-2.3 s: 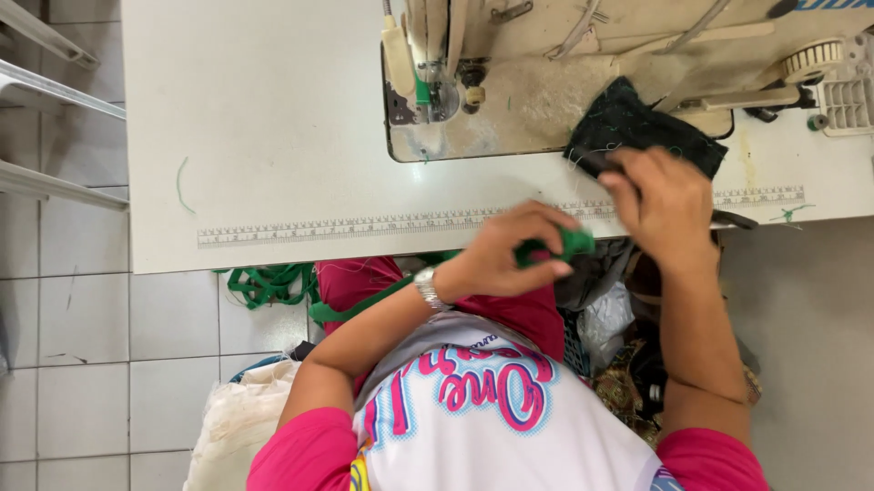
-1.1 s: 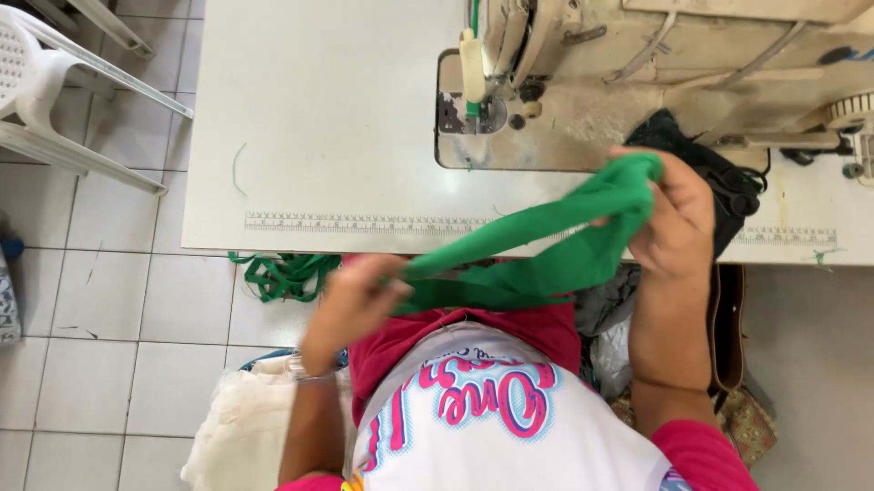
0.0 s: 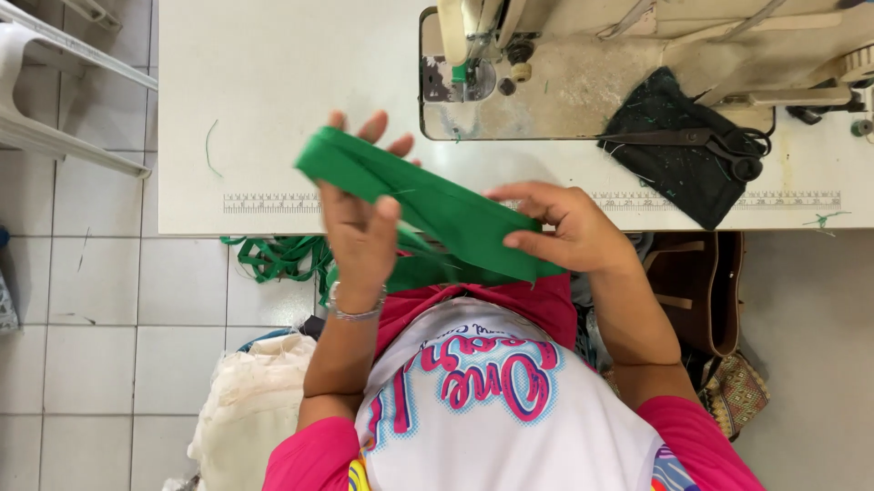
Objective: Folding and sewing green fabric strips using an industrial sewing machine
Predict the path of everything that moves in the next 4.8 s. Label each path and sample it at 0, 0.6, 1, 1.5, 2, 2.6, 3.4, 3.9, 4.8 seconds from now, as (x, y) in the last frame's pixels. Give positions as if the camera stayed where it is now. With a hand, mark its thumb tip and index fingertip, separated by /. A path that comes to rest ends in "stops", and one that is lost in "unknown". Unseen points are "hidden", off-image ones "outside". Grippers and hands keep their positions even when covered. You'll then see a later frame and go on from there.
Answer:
long green fabric strip: (430, 205) (452, 187) (465, 176) (127, 281) (416, 239) (457, 230) (475, 190) (472, 186) (470, 180)
left hand: (394, 203)/(332, 124) (490, 289)/(491, 318) (457, 246)/(459, 196) (97, 306)/(106, 251) (404, 237)/(316, 150) (459, 224)/(452, 211) (440, 137)/(451, 143) (446, 147)/(443, 148) (451, 153)/(443, 154)

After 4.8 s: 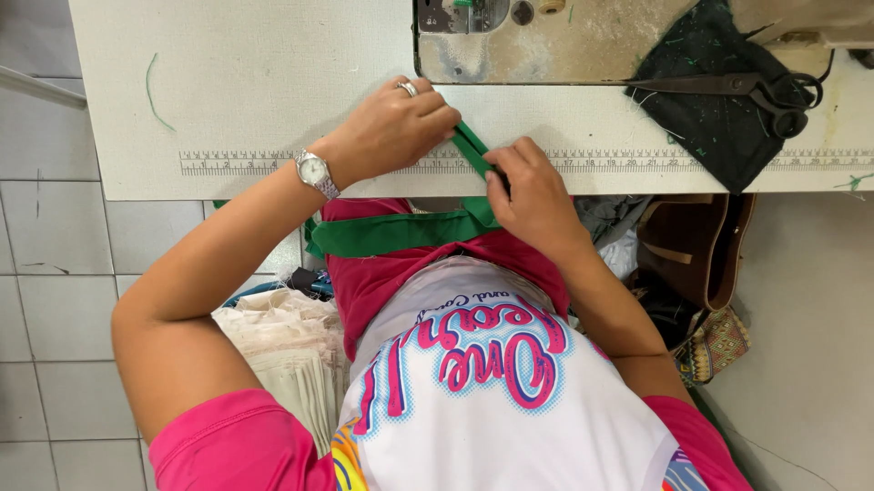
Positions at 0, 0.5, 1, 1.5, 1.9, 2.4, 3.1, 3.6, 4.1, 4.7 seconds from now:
long green fabric strip: (475, 157) (476, 152) (476, 163) (455, 179) (454, 178) (455, 180) (473, 151) (476, 141) (472, 130) (466, 143)
left hand: (453, 123)/(444, 124) (455, 109)/(447, 120) (443, 113)/(445, 122) (473, 149)/(464, 122) (471, 150)/(467, 122) (470, 148)/(469, 120) (484, 67)/(482, 36) (483, 54)/(482, 23) (480, 34)/(473, 14) (465, 196)/(458, 171)
right hand: (490, 175)/(486, 163) (491, 153)/(495, 156) (484, 161)/(497, 162) (496, 139)/(482, 117) (502, 118)/(471, 99) (510, 113)/(476, 92) (518, 45)/(483, 24) (531, 47)/(492, 17) (536, 50)/(503, 20) (496, 153)/(497, 135)

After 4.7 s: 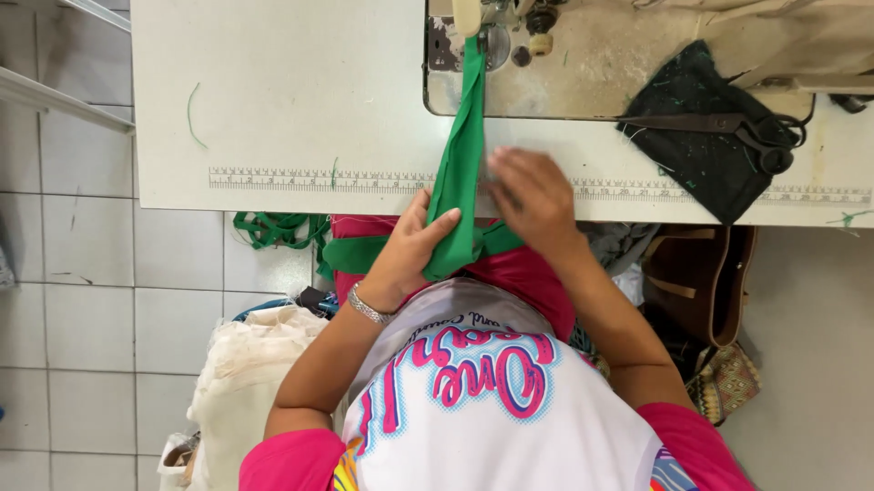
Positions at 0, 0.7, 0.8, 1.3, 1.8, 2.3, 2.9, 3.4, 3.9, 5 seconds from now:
long green fabric strip: (462, 164) (468, 155) (469, 148) (465, 147) (465, 131) (469, 173) (478, 161) (462, 170) (467, 149) (468, 147)
left hand: (459, 211)/(454, 189) (463, 208)/(463, 202) (466, 208)/(469, 198) (460, 213)/(466, 197) (468, 205)/(475, 185) (473, 139)/(481, 118) (470, 123)/(462, 114) (466, 228)/(466, 207) (452, 211)/(459, 201) (462, 137)/(474, 128)
right hand: (488, 173)/(488, 156) (466, 205)/(466, 203) (469, 204)/(466, 203) (470, 200)/(470, 201) (473, 190)/(475, 192) (476, 131)/(482, 130) (488, 108)/(484, 107) (484, 171)/(482, 151) (470, 190)/(469, 187) (474, 184)/(471, 186)

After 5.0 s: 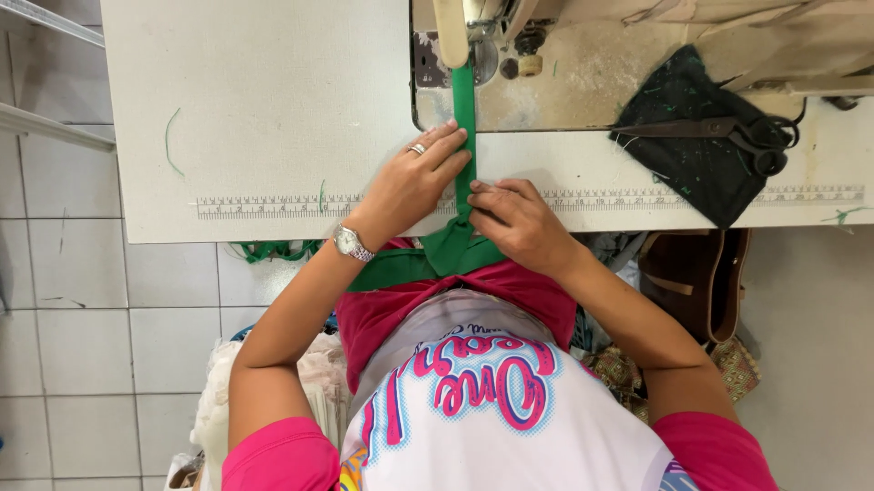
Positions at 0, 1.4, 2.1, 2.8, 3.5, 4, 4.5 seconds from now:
long green fabric strip: (464, 175) (458, 198) (457, 213) (455, 213) (461, 192) (459, 198) (457, 203)
large black scissors: (717, 128) (717, 128) (717, 128) (717, 128) (722, 141) (585, 210) (580, 210)
left hand: (457, 164)/(469, 154) (469, 237)/(468, 211) (463, 257)/(438, 216) (449, 257)/(429, 223) (465, 220)/(456, 222) stops
right hand: (472, 214)/(469, 214) (481, 145)/(471, 122) (469, 229)/(462, 228) (477, 238)/(469, 229) (665, 135)/(664, 119) (500, 212)/(516, 206) (494, 200)/(516, 209)

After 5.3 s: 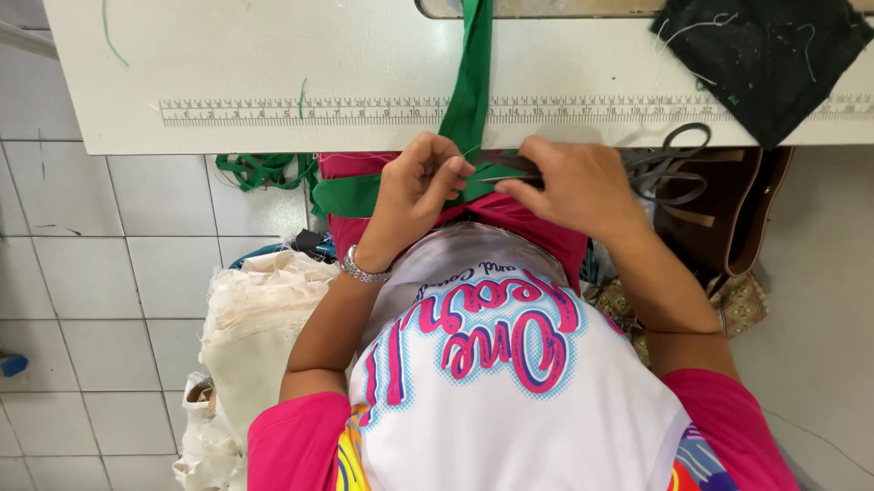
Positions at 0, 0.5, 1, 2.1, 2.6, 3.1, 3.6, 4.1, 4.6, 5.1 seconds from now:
long green fabric strip: (467, 109) (455, 119) (458, 125) (466, 103) (466, 103) (484, 124) (475, 127) (484, 88) (480, 79) (480, 66)
large black scissors: (601, 166) (595, 187) (578, 199) (705, 126) (793, 5) (785, 1) stops
left hand: (456, 159)/(457, 161) (485, 183)/(449, 168) (456, 184)/(452, 182) (477, 206)/(482, 190) (426, 196)/(402, 172) (461, 199)/(477, 199) (468, 206)/(476, 211) (477, 194)/(474, 190) (470, 178)/(474, 172) outside
right hand: (505, 185)/(529, 163) (510, 194)/(530, 179) (489, 202)/(508, 186) (597, 85)/(619, 86) (707, 6)/outside (508, 150)/(513, 134) (487, 138)/(481, 140) (484, 151)/(482, 148) (479, 146)/(484, 151) (487, 147)/(485, 155)

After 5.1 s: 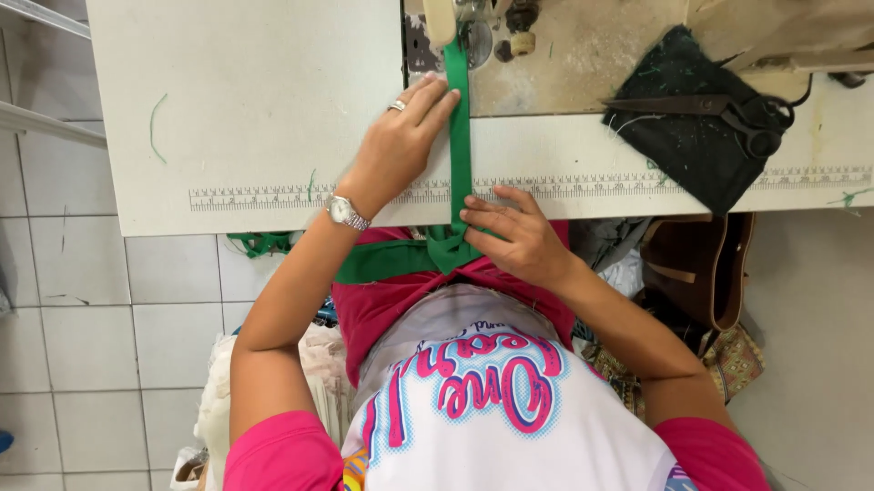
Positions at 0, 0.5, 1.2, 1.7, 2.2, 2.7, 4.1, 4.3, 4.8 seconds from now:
long green fabric strip: (460, 170) (453, 164) (455, 182) (456, 174) (456, 160) (458, 165) (446, 190) (453, 177) (454, 164)
left hand: (428, 116)/(455, 96) (446, 104)/(464, 93) (455, 94)/(467, 83) (456, 88)/(464, 77) (439, 66)/(447, 68) (455, 94)/(431, 105) (457, 241)/(443, 222) (451, 241)/(447, 236) (463, 241)/(464, 218)
right hand: (470, 232)/(469, 238) (460, 218)/(457, 219) (464, 165)/(461, 166) (459, 131)/(452, 132) (460, 97)/(458, 98) (469, 98)/(464, 90) (455, 221)/(452, 224) (456, 227)/(459, 227) (463, 228)/(462, 228)

